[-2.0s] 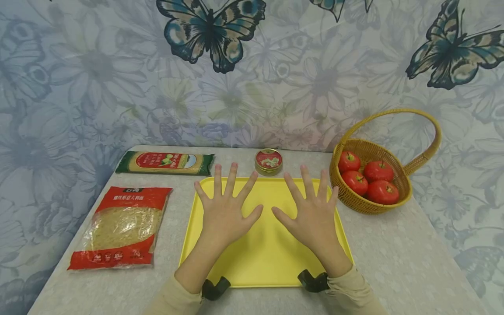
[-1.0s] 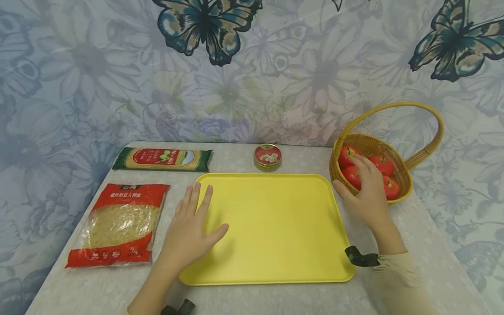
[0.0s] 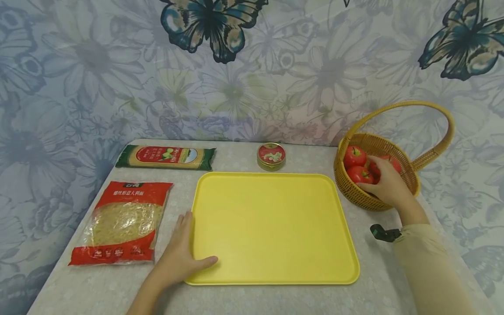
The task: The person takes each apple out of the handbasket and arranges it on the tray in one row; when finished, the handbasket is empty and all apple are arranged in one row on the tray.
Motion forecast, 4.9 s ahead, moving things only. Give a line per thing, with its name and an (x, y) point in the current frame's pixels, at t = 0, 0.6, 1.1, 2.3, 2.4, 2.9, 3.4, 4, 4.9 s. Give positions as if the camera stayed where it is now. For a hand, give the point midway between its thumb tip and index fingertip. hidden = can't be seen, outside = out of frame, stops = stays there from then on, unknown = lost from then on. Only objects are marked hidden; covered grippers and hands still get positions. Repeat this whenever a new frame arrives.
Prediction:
red apple: (360, 177) (359, 176) (358, 176) (362, 168) (362, 167) (347, 161) (283, 178) (231, 186) (212, 192)
left hand: (197, 233) (196, 244) stops
right hand: (354, 169) (349, 172) (350, 175) (354, 167) (354, 166) (337, 161) (274, 178) (222, 186) (201, 191)

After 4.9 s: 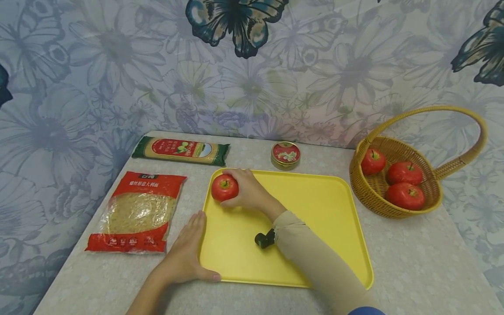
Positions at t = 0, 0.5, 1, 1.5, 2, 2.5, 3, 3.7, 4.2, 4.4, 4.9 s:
red apple: (406, 197) (406, 197) (406, 197) (406, 197) (406, 197) (406, 197) (404, 195) (405, 194) (404, 194) (404, 194) (411, 184)
right hand: (216, 187) (217, 187) (245, 176) (326, 171) (391, 174) (395, 180) (393, 188) (391, 191) (388, 191) (388, 190) (393, 180)

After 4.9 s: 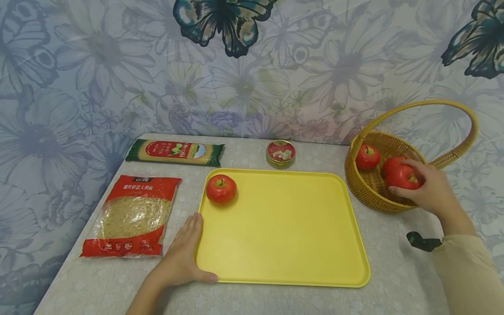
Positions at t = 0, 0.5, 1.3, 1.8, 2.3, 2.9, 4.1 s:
red apple: (403, 179) (378, 169) (304, 175) (277, 183) (267, 190) (262, 191) (261, 189)
right hand: (387, 175) (361, 169) (289, 176) (264, 185) (254, 192) (248, 193) (249, 187)

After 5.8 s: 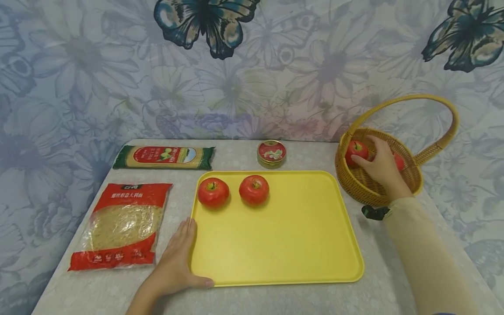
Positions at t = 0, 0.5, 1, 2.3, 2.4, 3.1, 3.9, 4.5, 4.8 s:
red apple: (357, 153) (356, 151) (355, 149) (369, 152) (374, 153) (349, 169) (298, 183) (291, 188) (289, 188)
right hand: (353, 145) (349, 144) (345, 147) (360, 148) (365, 148) (339, 167) (287, 182) (280, 187) (279, 188)

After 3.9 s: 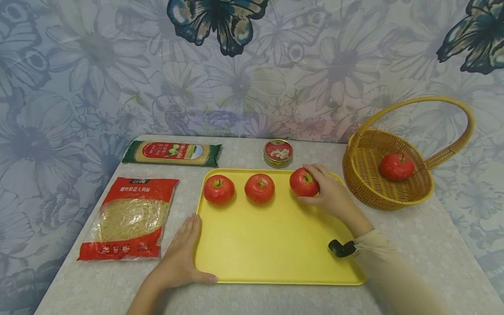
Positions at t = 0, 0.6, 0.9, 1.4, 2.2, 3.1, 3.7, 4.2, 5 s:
red apple: (305, 183) (297, 188) stops
right hand: (294, 182) (286, 187) (286, 187) (285, 188) (332, 174) (392, 155) (393, 157) (387, 160) (383, 165)

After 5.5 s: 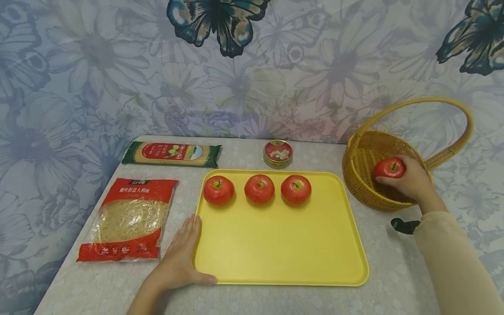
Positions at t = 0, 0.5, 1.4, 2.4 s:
red apple: (389, 171) (391, 165) (338, 186) hidden
right hand: (377, 168) (379, 160) (328, 184) unknown

